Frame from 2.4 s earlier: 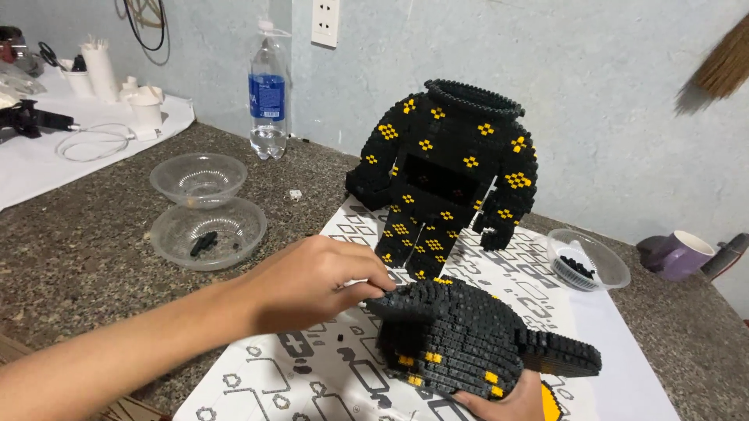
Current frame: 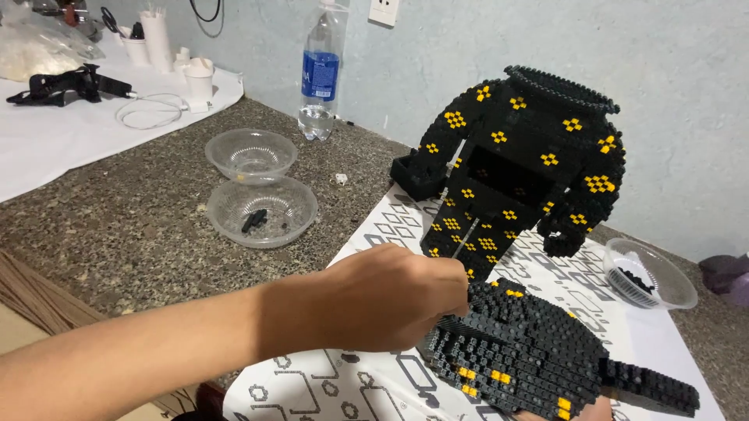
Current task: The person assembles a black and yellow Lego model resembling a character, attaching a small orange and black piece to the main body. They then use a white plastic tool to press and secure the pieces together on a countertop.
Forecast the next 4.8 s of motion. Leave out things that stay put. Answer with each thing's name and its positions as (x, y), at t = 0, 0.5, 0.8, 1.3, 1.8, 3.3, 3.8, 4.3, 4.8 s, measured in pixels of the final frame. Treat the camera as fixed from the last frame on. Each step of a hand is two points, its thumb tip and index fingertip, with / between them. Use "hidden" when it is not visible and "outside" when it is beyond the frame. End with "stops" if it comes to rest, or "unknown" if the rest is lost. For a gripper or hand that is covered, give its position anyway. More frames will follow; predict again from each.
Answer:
tiny black brick: hidden hidden hidden hidden hidden hidden hidden (404, 243) (421, 236)
left hand: (427, 299)/(457, 311) (424, 275)/(419, 298) (429, 263)/(452, 289) (464, 291)/(463, 293) (459, 281)/(464, 284) (472, 255)/(472, 253) (476, 235)/(474, 252) (416, 239)/(430, 222) (424, 226)/(430, 220)

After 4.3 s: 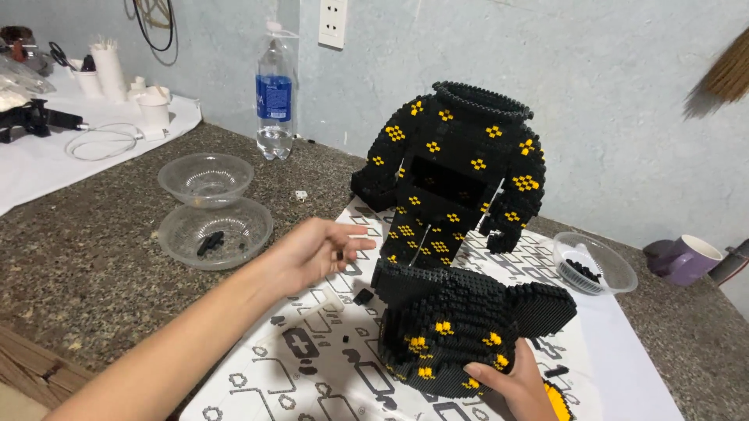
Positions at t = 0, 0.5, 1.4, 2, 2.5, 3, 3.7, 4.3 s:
left hand: (349, 249)/(367, 231) (352, 235)/(361, 229) (398, 285)/(398, 288) (394, 299)/(389, 296) stops
right hand: (468, 357)/(487, 327) (472, 360)/(518, 342) (469, 379)/(496, 351) (467, 380)/(503, 372) (467, 380)/(510, 380) (466, 381)/(508, 380) (465, 384)/(498, 363) (466, 381)/(514, 385)

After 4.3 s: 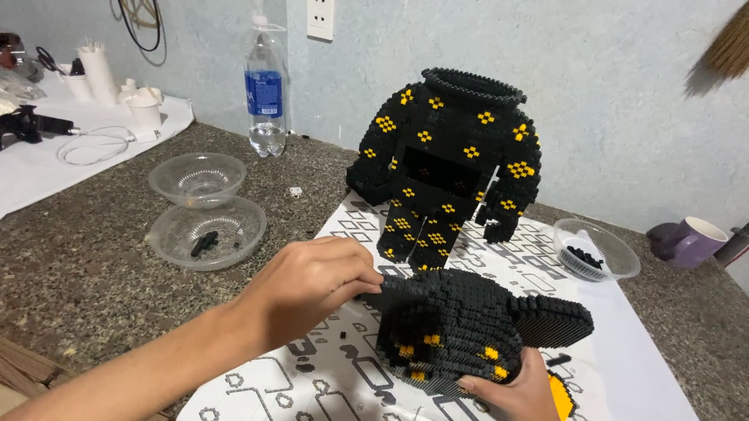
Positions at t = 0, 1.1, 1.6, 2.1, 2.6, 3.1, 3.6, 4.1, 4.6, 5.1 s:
black and yellow brick bear head: (449, 330) (475, 325) (483, 324) (491, 324) (477, 327) (457, 327) stops
left hand: (377, 290)/(373, 287) (381, 304)/(380, 299) (371, 312)/(383, 301) (388, 312)/(388, 299) (383, 277)/(392, 281) (395, 265)/(401, 258) (390, 263)/(405, 256) (384, 265)/(403, 238) (372, 255)/(384, 230) (400, 270)/(411, 255)
right hand: (464, 369)/(513, 372) (465, 376)/(544, 327) unknown

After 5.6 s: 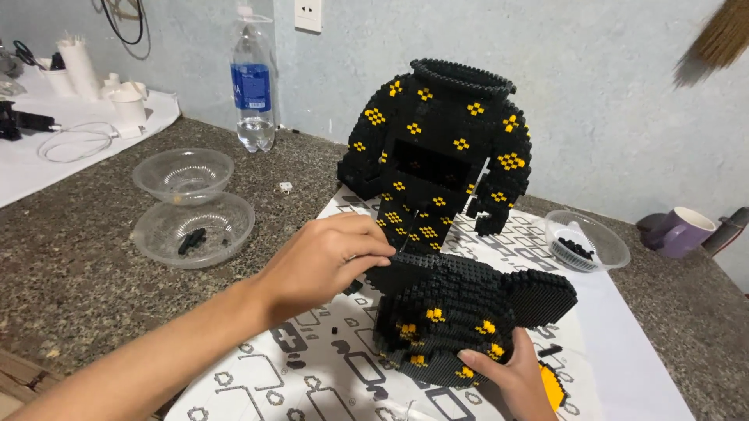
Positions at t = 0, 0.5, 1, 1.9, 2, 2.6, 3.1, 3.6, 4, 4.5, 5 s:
left hand: (387, 263)/(397, 255) (386, 267)/(397, 260) (383, 276)/(391, 248) (394, 255)/(388, 260) (398, 256)/(388, 263) (372, 241)/(411, 251) (395, 250)/(415, 250) (392, 269)/(394, 220) (391, 269)/(390, 228) (396, 255)/(403, 230) (375, 220)/(390, 201)
right hand: (464, 342)/(495, 334) (462, 345)/(486, 339) (465, 345)/(485, 329) (465, 341)/(481, 316) (466, 341)/(481, 315) (464, 338)/(485, 316) (465, 340)/(508, 320) (466, 334)/(517, 321) (468, 337)/(515, 324) (466, 335)/(514, 323) (465, 342)/(491, 324)

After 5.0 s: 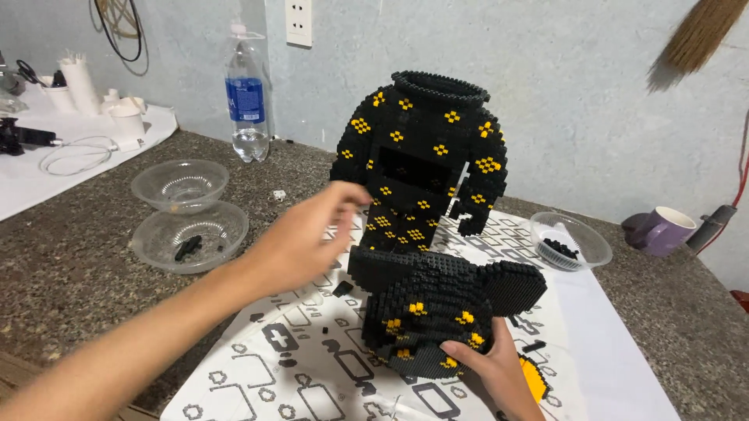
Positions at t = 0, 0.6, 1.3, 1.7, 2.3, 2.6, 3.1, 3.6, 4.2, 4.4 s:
left hand: (353, 219)/(367, 201) (362, 282)/(364, 257) (361, 277)/(364, 249) (367, 275)/(376, 255) (375, 282)/(380, 261) (380, 290)/(387, 271) (379, 292)/(382, 275) (359, 295)/(377, 250) (390, 280)/(399, 263) (386, 281)/(395, 263)
right hand: (445, 335)/(472, 318) (452, 329)/(496, 309) (492, 306)/(498, 318) (505, 303)/(492, 295) (513, 300)/(497, 292) (514, 298)/(493, 290) (512, 298)/(490, 290) (506, 307)/(491, 302) (465, 324)/(477, 295) (448, 344)/(471, 296)

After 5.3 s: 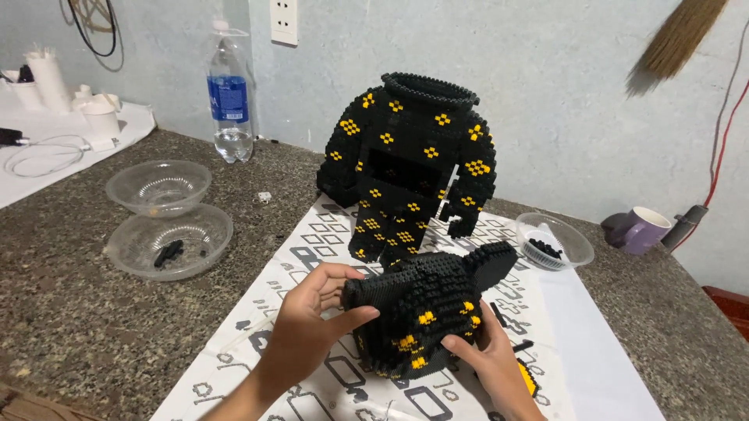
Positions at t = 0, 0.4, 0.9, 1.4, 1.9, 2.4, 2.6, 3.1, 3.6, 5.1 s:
black and yellow brick bear head: (421, 315) (406, 309) (396, 311) (395, 311) (398, 315) (398, 317) (399, 316) (401, 313) (400, 313) (402, 297)
left hand: (375, 312)/(363, 283) (348, 282)/(343, 251) (340, 256)/(335, 222) (337, 259)/(330, 226) (337, 267)/(334, 239) (338, 264)/(331, 237) (338, 264)/(332, 238) (340, 265)/(323, 237) (338, 272)/(329, 240) (351, 236)/(340, 211)
right hand: (446, 327)/(460, 289) (505, 304)/(515, 274) (496, 315)/(490, 295) (495, 314)/(493, 300) (499, 313)/(495, 292) (498, 320)/(491, 295) (498, 320)/(491, 296) (498, 314)/(494, 293) (500, 310)/(497, 291) (502, 286)/(502, 279)

